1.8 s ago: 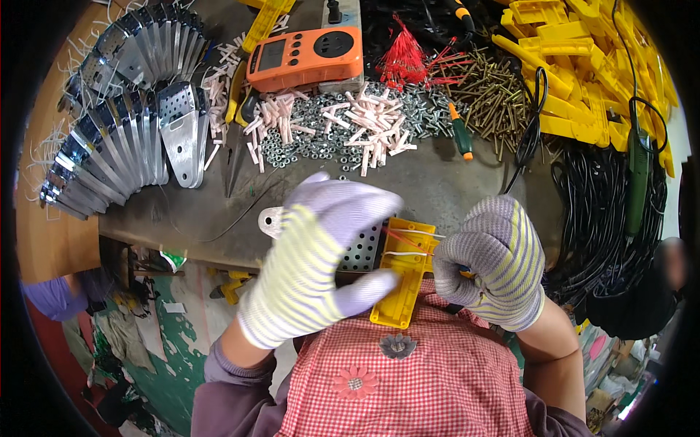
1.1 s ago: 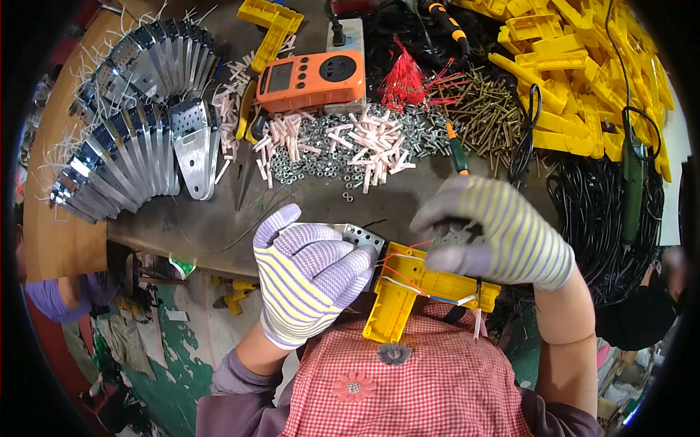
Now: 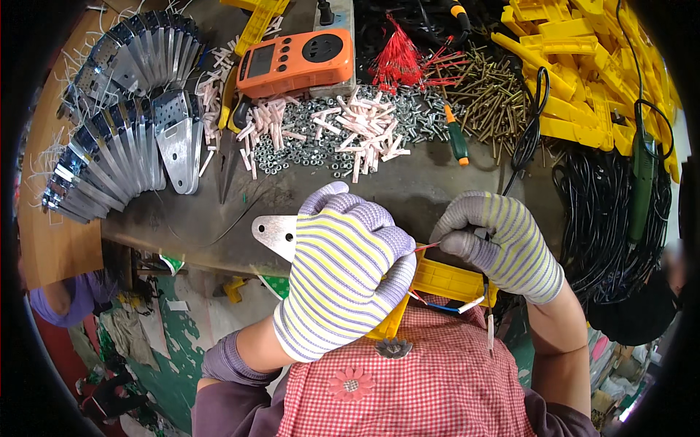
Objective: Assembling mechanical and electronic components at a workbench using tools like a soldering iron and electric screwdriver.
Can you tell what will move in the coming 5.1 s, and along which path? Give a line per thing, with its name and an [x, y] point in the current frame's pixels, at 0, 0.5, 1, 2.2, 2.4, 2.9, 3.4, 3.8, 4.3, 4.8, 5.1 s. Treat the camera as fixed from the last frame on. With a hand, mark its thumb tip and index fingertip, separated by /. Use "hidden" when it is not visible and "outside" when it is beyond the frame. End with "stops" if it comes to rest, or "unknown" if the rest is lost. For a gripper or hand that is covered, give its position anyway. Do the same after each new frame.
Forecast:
yellow housing half with metal heating plate: [420, 273] [427, 276] [422, 272] [391, 266] [418, 278] [389, 322] [399, 265] stops
black and orange soldering iron: [457, 13] [457, 13] [457, 13] [457, 13] [457, 13] [457, 13] [457, 13] [511, 7] [502, 134] [501, 138] [507, 139]
thin solder wire: [222, 236] [222, 236] [222, 236] [222, 236] [222, 236] [222, 236] [327, 197] [381, 220] [388, 223] [393, 229] [378, 217]
black power cord: [527, 140] [527, 140] [527, 140] [530, 140] [532, 142] [535, 143] [511, 209] stops
left hand: [398, 259]/[403, 249] [420, 258]/[416, 242] [415, 251]/[417, 238] [407, 256]/[410, 248] [409, 257]/[409, 245] [410, 255]/[416, 229] [312, 208]/[310, 195] [349, 228]/[359, 215] [356, 230]/[367, 218] [363, 238]/[378, 219] [360, 249]/[371, 228]
right hand: [442, 245]/[443, 236] [450, 235]/[454, 229] [460, 307]/[454, 284] [455, 254]/[455, 243] [443, 257]/[443, 252] [434, 251]/[443, 247] [482, 30]/outside [513, 17]/outside [530, 65]/[508, 73] [528, 66]/[507, 74] [537, 70]/[515, 79]

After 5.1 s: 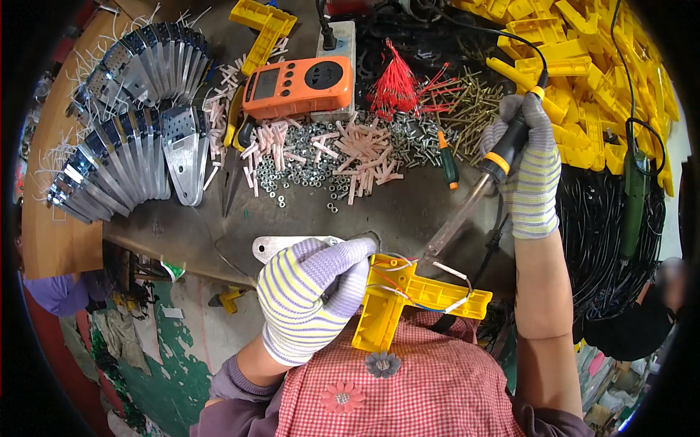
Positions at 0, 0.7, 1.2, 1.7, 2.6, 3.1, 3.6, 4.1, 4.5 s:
yellow housing half with metal heating plate: [389, 282] [389, 282] [389, 282] [389, 282] [389, 282] [389, 282] [406, 292] [414, 285] [399, 289]
black and orange soldering iron: [497, 163] [508, 207] [507, 215] [522, 213] [493, 56] [438, 25] stops
thin solder wire: [372, 235] [382, 287] [388, 290] [345, 272] [209, 244] [218, 247] stops
black power cord: [498, 229] [498, 229] [498, 229] [498, 229] [498, 229] [498, 229] [498, 229] [521, 163] [515, 156]
left hand: [354, 264]/[365, 245] [362, 301]/[366, 277] [366, 305]/[375, 284] [327, 274]/[327, 261] [294, 191]/[297, 177] [310, 228]/[312, 202] [402, 294]/[403, 282] [399, 290]/[395, 280] [404, 289]/[402, 273]
right hand: [528, 96]/[507, 104] [563, 131]/[530, 132] [567, 140]/[529, 142] [579, 139]/[544, 146] [516, 93]/[517, 67] [506, 202]/[514, 181] [452, 283]/[457, 267] [442, 273]/[450, 256] [430, 284]/[442, 270]

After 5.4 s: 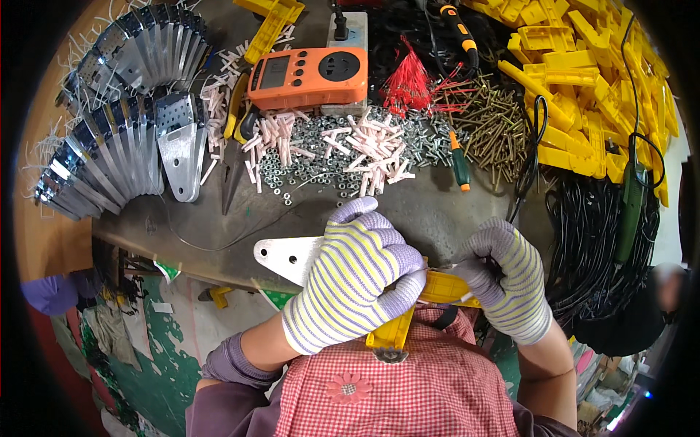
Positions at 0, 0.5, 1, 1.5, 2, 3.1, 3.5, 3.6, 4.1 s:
yellow housing half with metal heating plate: [424, 286] [411, 286] [415, 288] [424, 287] [401, 294] [410, 290] [412, 290] [412, 291] [357, 255]
small green and orange screwdriver: [459, 163] [459, 163] [459, 163] [459, 163] [459, 163] [506, 303] [499, 298] [495, 303] hidden
black power cord: [529, 164] [532, 167] [536, 174] [535, 171] [542, 187] [546, 181] stops
left hand: [413, 287]/[410, 274] [415, 289]/[417, 270] [415, 302]/[408, 278] [414, 295]/[405, 280] [393, 287]/[399, 272] [392, 273]/[436, 240] [396, 273]/[436, 238] [398, 274]/[437, 237] [571, 334]/[590, 294]
right hand: [455, 272]/[463, 259] [442, 283]/[449, 270] [467, 293]/[478, 273] [446, 290]/[455, 278] [442, 311]/[449, 288] [478, 316]/[499, 303] [461, 312]/[482, 292] [459, 309]/[480, 291] [467, 330]/[465, 315]

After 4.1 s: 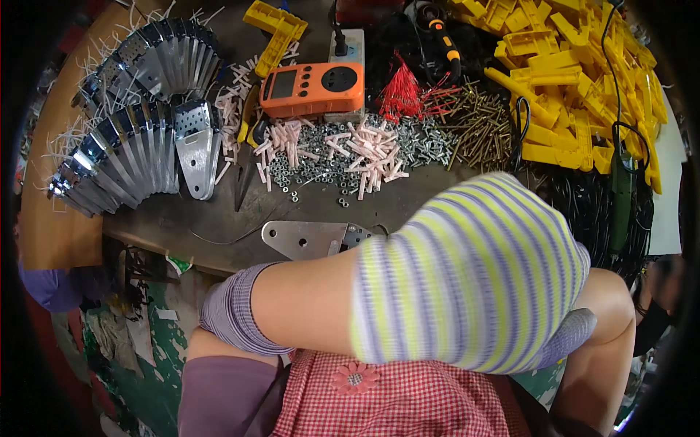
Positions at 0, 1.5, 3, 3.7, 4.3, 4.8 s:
yellow housing half with metal heating plate: [357, 238] [373, 239] [368, 238] [369, 236] [362, 237] [357, 236]
black power cord: [518, 137] [514, 165] [512, 173] [511, 164] [517, 169] [517, 169]
left hand: [555, 291]/[570, 254] [382, 279]/[385, 264] [368, 310]/[374, 277] [375, 309]/[380, 280] [375, 313]/[375, 273] [372, 308]/[370, 279]
right hand: [461, 306]/[457, 291] [479, 250]/[479, 241] [416, 260]/[410, 243] [406, 256]/[386, 228] [387, 254]/[376, 234] [382, 255]/[374, 238]

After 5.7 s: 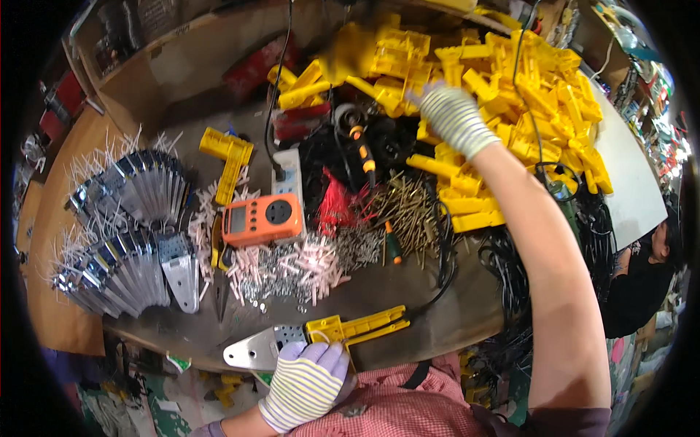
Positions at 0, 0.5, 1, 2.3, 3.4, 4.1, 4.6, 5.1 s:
yellow housing half with metal heating plate: [326, 332] [323, 329] [327, 329] [316, 342] [259, 353] [286, 341] [356, 375] [348, 378]
yellow plastic housing cover: hidden [439, 284] [490, 291] [358, 336] [332, 333] [353, 330] [335, 338] [334, 339]
left hand: [346, 380]/[340, 357] [346, 374]/[337, 351] [346, 374]/[339, 353] [293, 323]/[299, 324] [349, 390]/[334, 310] [372, 347]/[354, 272] [350, 342]/[360, 311] [353, 346]/[359, 309]
right hand: [427, 110]/[416, 96] [471, 315]/[472, 298] [446, 296]/[448, 266] [362, 340]/[357, 309] [341, 290]/[363, 290] [365, 303]/[375, 305] [400, 317]/[398, 307] [404, 316]/[403, 309]

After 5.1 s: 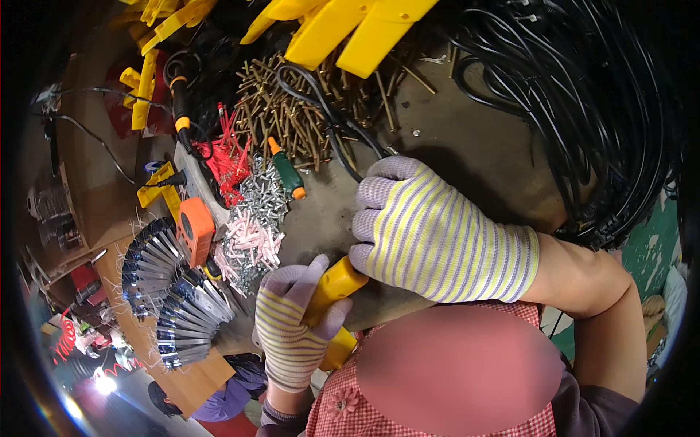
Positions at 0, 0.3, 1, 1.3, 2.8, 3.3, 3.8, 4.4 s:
yellow housing half with metal heating plate: [326, 363] [257, 339] [254, 345] [255, 350] [282, 351] [282, 351] [288, 341] [303, 334]
yellow plastic housing cover: [326, 299] [332, 298] [323, 301] [317, 301] [274, 351] [274, 351] [292, 334] [311, 327]
black power cord: [341, 133] [327, 143] [331, 176] stops
brass screws: hidden hidden hidden hidden hidden [236, 271] [323, 316] hidden
left hand: [345, 304]/[323, 266] [344, 296]/[321, 257] [361, 346]/[303, 295] [357, 342]/[294, 290] [294, 246]/[283, 235] [278, 302]/[269, 301] [292, 285]/[295, 258] [327, 266]/[329, 244]
right hand: [368, 268]/[369, 253] [353, 284]/[355, 267] [295, 267]/[317, 239] [275, 258]/[314, 231] [306, 166]/[309, 157] [237, 285]/[252, 278] [340, 320]/[326, 307] [350, 326]/[346, 314]

